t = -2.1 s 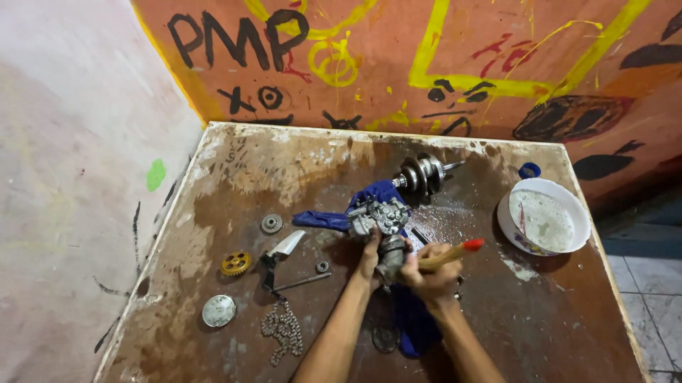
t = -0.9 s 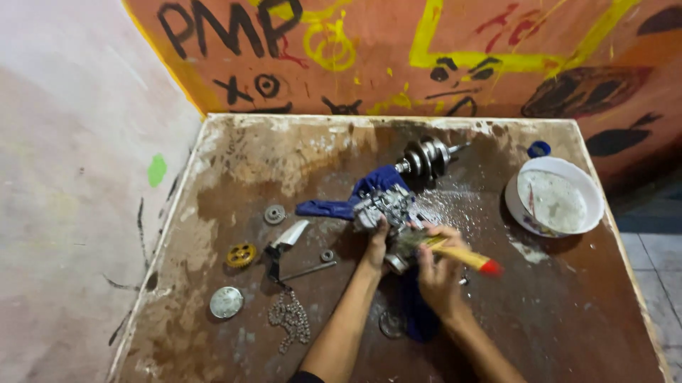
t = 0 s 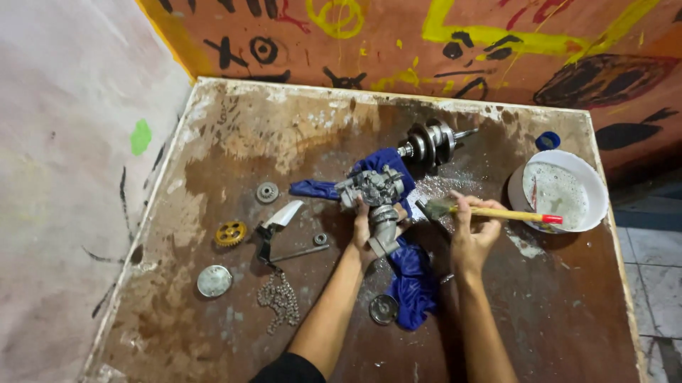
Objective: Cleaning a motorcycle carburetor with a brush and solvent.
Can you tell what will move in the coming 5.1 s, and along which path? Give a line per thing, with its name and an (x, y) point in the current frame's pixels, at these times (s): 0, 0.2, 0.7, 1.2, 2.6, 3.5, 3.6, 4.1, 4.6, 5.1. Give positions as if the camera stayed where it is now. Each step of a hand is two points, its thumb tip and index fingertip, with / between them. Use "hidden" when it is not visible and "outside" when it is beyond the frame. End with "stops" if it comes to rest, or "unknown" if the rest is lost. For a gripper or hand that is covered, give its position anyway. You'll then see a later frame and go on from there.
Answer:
grey metal carburetor: (376, 202) (382, 207) (393, 217) (411, 208) (417, 200) (417, 205) (416, 204) (413, 201) (399, 193) (405, 197)
wooden paintbrush with red tip: (485, 212) (458, 220) (435, 214) (452, 214) (459, 237) (485, 210) (498, 177) (511, 184) (443, 175) (456, 227)
left hand: (356, 197)/(394, 211) (370, 205)/(397, 202) (402, 245)/(404, 220) (386, 229)/(401, 199) (393, 203)/(423, 206) (397, 202)/(425, 202) (398, 202)/(423, 208) (387, 198)/(426, 202) (375, 192)/(412, 195) (376, 197)/(398, 190)
right hand: (466, 201)/(478, 202) (429, 216)/(437, 212) (388, 250)/(413, 207) (403, 239)/(422, 217) (419, 216)/(437, 208) (448, 191)/(455, 186) (459, 170)/(461, 170) (464, 172)/(471, 169) (416, 179)/(418, 185) (433, 216)/(433, 218)

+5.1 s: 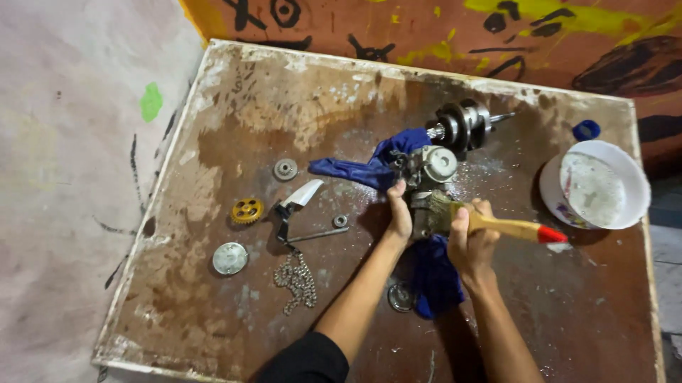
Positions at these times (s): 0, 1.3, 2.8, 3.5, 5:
grey metal carburetor: (428, 183) (428, 185) (422, 181) (415, 191) (409, 192)
wooden paintbrush with red tip: (490, 223) (486, 230) (444, 241) (532, 221) (519, 172)
left hand: (398, 181)/(421, 175) (401, 185)/(427, 185) (416, 185)/(443, 195) (407, 193)/(437, 196) (397, 194)/(424, 184)
right hand: (465, 209)/(463, 210) (446, 215)/(449, 210) (418, 244)/(422, 241) (482, 205)/(480, 202) (467, 169)/(464, 170)

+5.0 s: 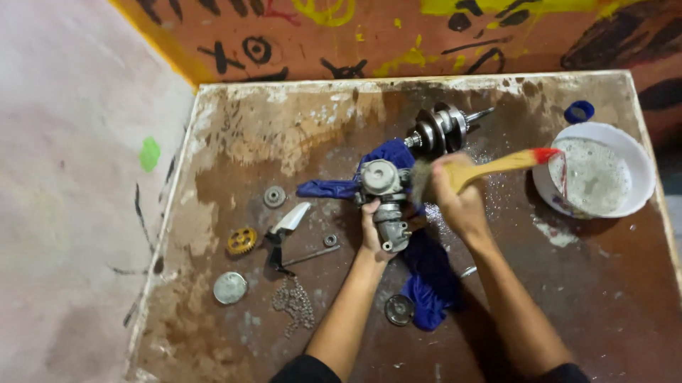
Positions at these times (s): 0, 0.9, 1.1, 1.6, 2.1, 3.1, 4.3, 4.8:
grey metal carburetor: (384, 198) (387, 198) (385, 198) (392, 195) (395, 195) (398, 196) (399, 207) (402, 204)
wooden paintbrush with red tip: (482, 170) (469, 138) (460, 136) (429, 135) (590, 174) (635, 152) outside (521, 167)
left hand: (372, 201)/(399, 189) (376, 201)/(402, 192) (376, 198)/(406, 191) (385, 197)/(409, 194) (389, 199)/(412, 193) (392, 199)/(418, 196) (393, 210)/(417, 201) (396, 207)/(423, 206)
right hand: (431, 172)/(429, 173) (431, 146)/(426, 154) (424, 146)/(421, 152) (415, 164)/(424, 169) (580, 166)/(589, 171) (610, 148)/(598, 139) (637, 137)/(651, 148) (476, 165)/(463, 164)

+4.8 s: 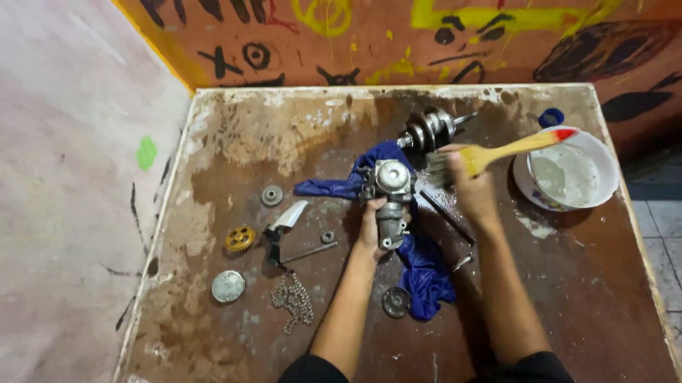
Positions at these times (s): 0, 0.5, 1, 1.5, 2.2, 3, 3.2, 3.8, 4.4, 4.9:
grey metal carburetor: (389, 197) (395, 202) (395, 201) (395, 201) (386, 190) (402, 196) (408, 200) (398, 194) (387, 187) (382, 189)
wooden paintbrush with red tip: (494, 154) (450, 147) (453, 142) (475, 140) (465, 184) (461, 130) (463, 138) (448, 185) (455, 177) (461, 162)
left hand: (384, 199)/(408, 199) (390, 205)/(406, 203) (389, 204)/(405, 194) (389, 206)/(404, 190) (380, 192)/(403, 191) (391, 197)/(413, 192) (399, 202)/(421, 201) (387, 190)/(413, 193) (376, 184)/(401, 185) (383, 198)/(402, 189)
right hand: (454, 154)/(443, 155) (419, 162)/(419, 162) (426, 162)/(424, 160) (445, 154)/(450, 140) (425, 177)/(427, 165) (433, 143)/(446, 152) (428, 150)/(432, 149) (428, 164)/(420, 172) (435, 173)/(426, 189) (436, 144)/(419, 151)

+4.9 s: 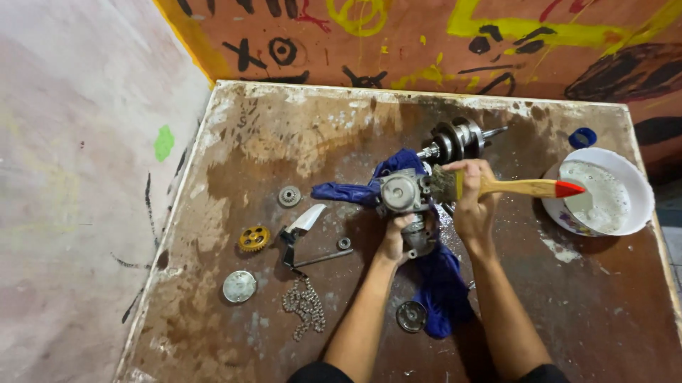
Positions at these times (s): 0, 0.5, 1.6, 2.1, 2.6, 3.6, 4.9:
grey metal carburetor: (407, 206) (410, 202) (417, 206) (430, 203) (432, 206) (446, 221) (414, 189)
wooden paintbrush with red tip: (499, 186) (509, 214) (507, 191) (509, 198) (523, 201) (481, 158) (472, 233)
left hand: (409, 216)/(427, 207) (429, 231)/(430, 213) (441, 233)/(436, 206) (448, 231)/(448, 207) (451, 226)/(448, 204) (462, 245)/(437, 186) (424, 206)/(427, 199)
right hand: (473, 166)/(451, 171) (485, 192)/(468, 182) (475, 183)/(464, 190) (468, 177)/(463, 187) (471, 189)/(464, 194) (439, 184)/(445, 188) (448, 213)/(439, 215)

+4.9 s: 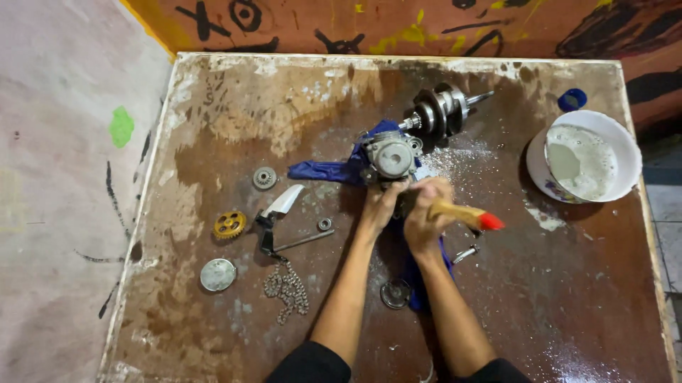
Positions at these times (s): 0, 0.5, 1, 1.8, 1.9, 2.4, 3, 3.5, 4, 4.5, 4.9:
grey metal carburetor: (392, 163) (385, 164) (391, 165) (387, 169) (381, 170) (380, 174) (374, 178) (367, 175) (369, 175) (366, 176) (363, 174)
wooden paintbrush with red tip: (450, 210) (450, 207) (451, 209) (455, 166) (454, 175) (455, 174) (419, 218) (443, 179) (429, 190) (445, 145) (420, 169)
left hand: (402, 181)/(406, 173) (395, 179)/(400, 174) (401, 179)/(406, 174) (392, 179)/(395, 162) (386, 176)/(401, 170) (376, 179)/(397, 189) (366, 175)/(391, 180) (360, 175)/(385, 179) (358, 172)/(383, 173) (355, 172)/(397, 173) (353, 170)/(389, 180)
right hand: (425, 189)/(417, 191) (427, 190)/(420, 183) (428, 200)/(418, 198) (421, 166)/(416, 165) (425, 174)/(425, 171) (436, 175)/(438, 167) (405, 198)/(406, 192) (425, 161)/(422, 154) (413, 172)/(404, 177) (411, 147)/(410, 148) (390, 156)/(391, 158)

